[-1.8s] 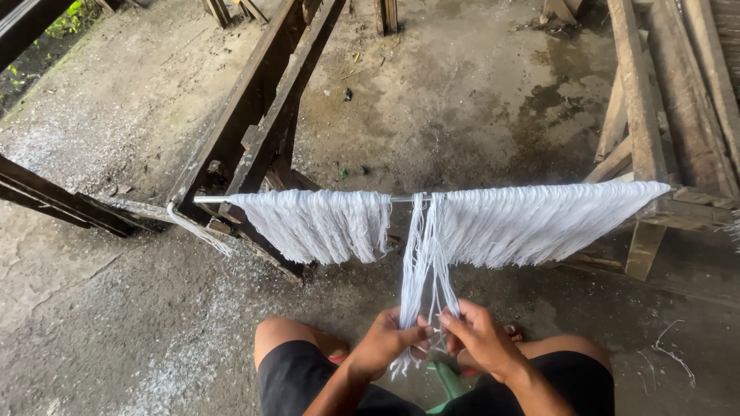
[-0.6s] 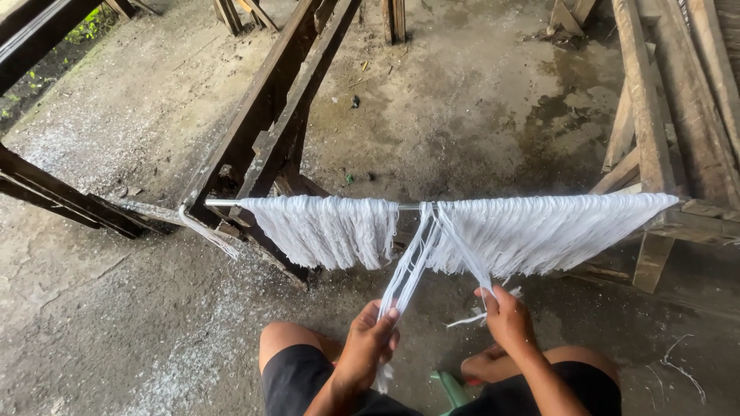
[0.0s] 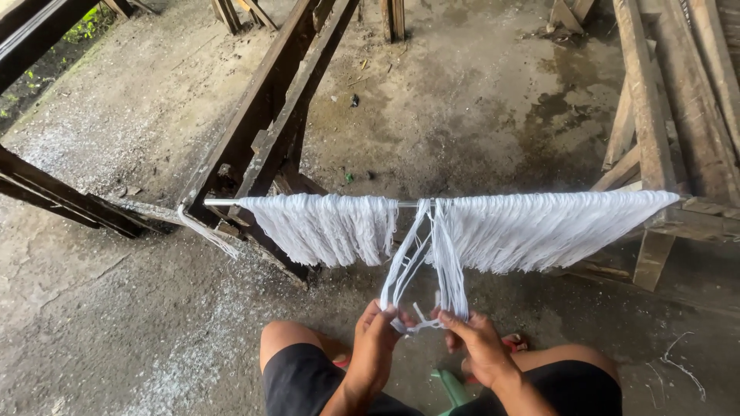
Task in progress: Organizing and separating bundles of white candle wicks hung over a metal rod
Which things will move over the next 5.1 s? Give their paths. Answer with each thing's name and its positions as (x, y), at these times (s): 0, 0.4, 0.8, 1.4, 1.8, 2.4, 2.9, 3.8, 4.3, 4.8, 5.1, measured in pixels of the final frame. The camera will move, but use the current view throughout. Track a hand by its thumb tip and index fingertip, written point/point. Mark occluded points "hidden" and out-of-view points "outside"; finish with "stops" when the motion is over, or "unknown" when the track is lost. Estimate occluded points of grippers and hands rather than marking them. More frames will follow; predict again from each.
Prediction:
small bundle of white candle wicks: (424, 275) (421, 274) (433, 269) (428, 270) (428, 273) (432, 273) (436, 247) (429, 281) (450, 262) (432, 274) (439, 273)
left hand: (395, 310)/(398, 316) (391, 310)/(393, 318) (407, 311)/(412, 332) (400, 321)/(405, 323) (397, 318)/(402, 332) (389, 319)/(393, 327) (357, 300)/(357, 308) (402, 344)/(402, 348) (389, 341)/(406, 353) (382, 332)/(395, 344) (417, 324)/(420, 327)
right hand: (442, 318)/(435, 322) (449, 307)/(437, 318) (461, 293)/(454, 301) (442, 304)/(443, 309) (419, 319)/(429, 328) (447, 316)/(448, 316) (489, 284)/(490, 278) (425, 332)/(410, 330) (461, 313)/(474, 318) (426, 326)/(432, 337) (438, 329)/(441, 336)

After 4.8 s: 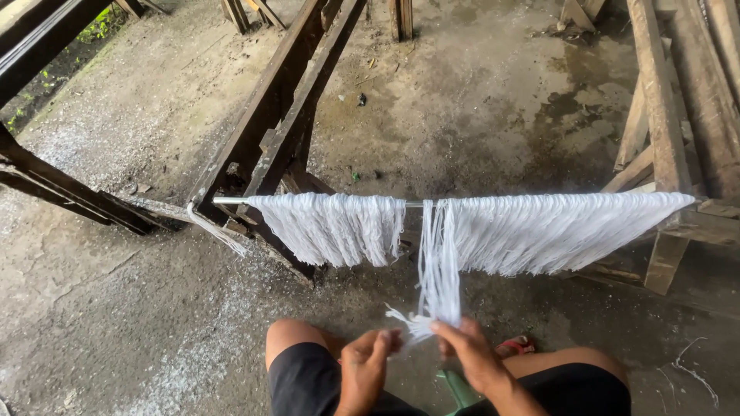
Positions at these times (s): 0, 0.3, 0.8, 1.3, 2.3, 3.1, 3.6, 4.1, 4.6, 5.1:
small bundle of white candle wicks: (439, 275) (447, 274) (457, 273) (440, 279) (387, 231) (387, 268) (395, 231) stops
small bundle of white candle wicks: hidden hidden hidden hidden (452, 232) (453, 281) (451, 281) (446, 277) (447, 278) (462, 232)
left hand: (389, 333)/(402, 346) (425, 325)/(427, 329) (421, 347)/(419, 357) (438, 383)/(431, 389) (393, 216)/(391, 193) (425, 312)/(417, 315) (451, 308)/(451, 313) (433, 310)/(431, 315) (410, 295)/(416, 300) (372, 281)/(381, 293)
right hand: (434, 328)/(439, 339) (445, 331)/(448, 337) (460, 320)/(458, 324) (444, 331)/(427, 341) (454, 220)/(444, 223) (450, 337)/(440, 348) (452, 334)/(434, 348) (460, 311)/(458, 320) (473, 326)/(468, 332) (556, 281)/(547, 278)

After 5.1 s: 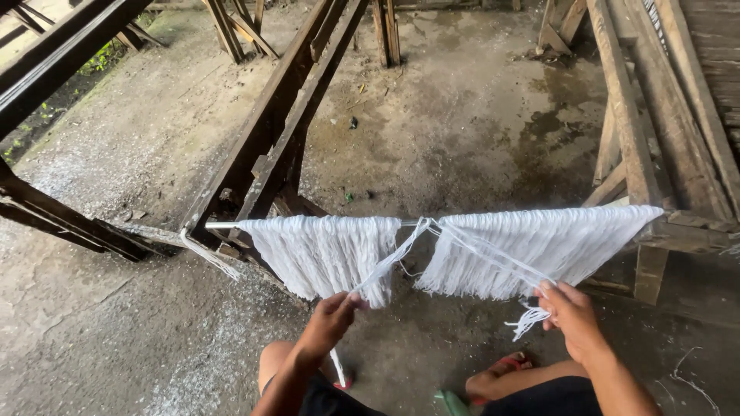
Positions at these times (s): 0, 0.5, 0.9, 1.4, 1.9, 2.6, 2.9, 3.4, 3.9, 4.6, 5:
small bundle of white candle wicks: (445, 248) (424, 298) (424, 290) (425, 292) (430, 293) (421, 289) (424, 286) (421, 293) (416, 293) stops
left hand: (359, 299)/(368, 311) (435, 331)/(435, 333) (426, 338)/(426, 339) (432, 349)/(433, 344) (414, 350)/(412, 353) (414, 321)/(417, 331) (414, 314)/(419, 319) (415, 340)/(420, 347) (398, 340)/(399, 348) (416, 351)/(412, 360) (401, 348)/(404, 350)
right hand: (538, 293)/(529, 290) (436, 404)/(428, 395) (450, 327)/(449, 332) (425, 334)/(427, 340) (467, 321)/(468, 322) (419, 332)/(423, 330) (433, 328)/(434, 329) (456, 318)/(449, 316) (432, 315)/(427, 329) (414, 339)/(413, 345) (424, 341)/(421, 347)

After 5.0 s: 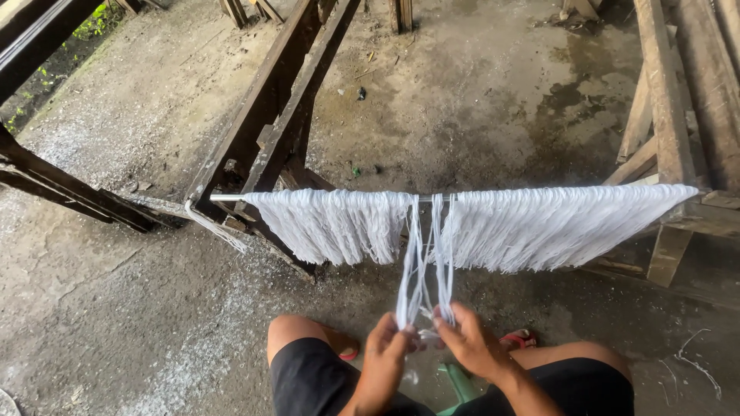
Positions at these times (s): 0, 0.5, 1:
right hand: (437, 321)/(433, 327) (443, 301)/(447, 301) (428, 312)/(424, 310)

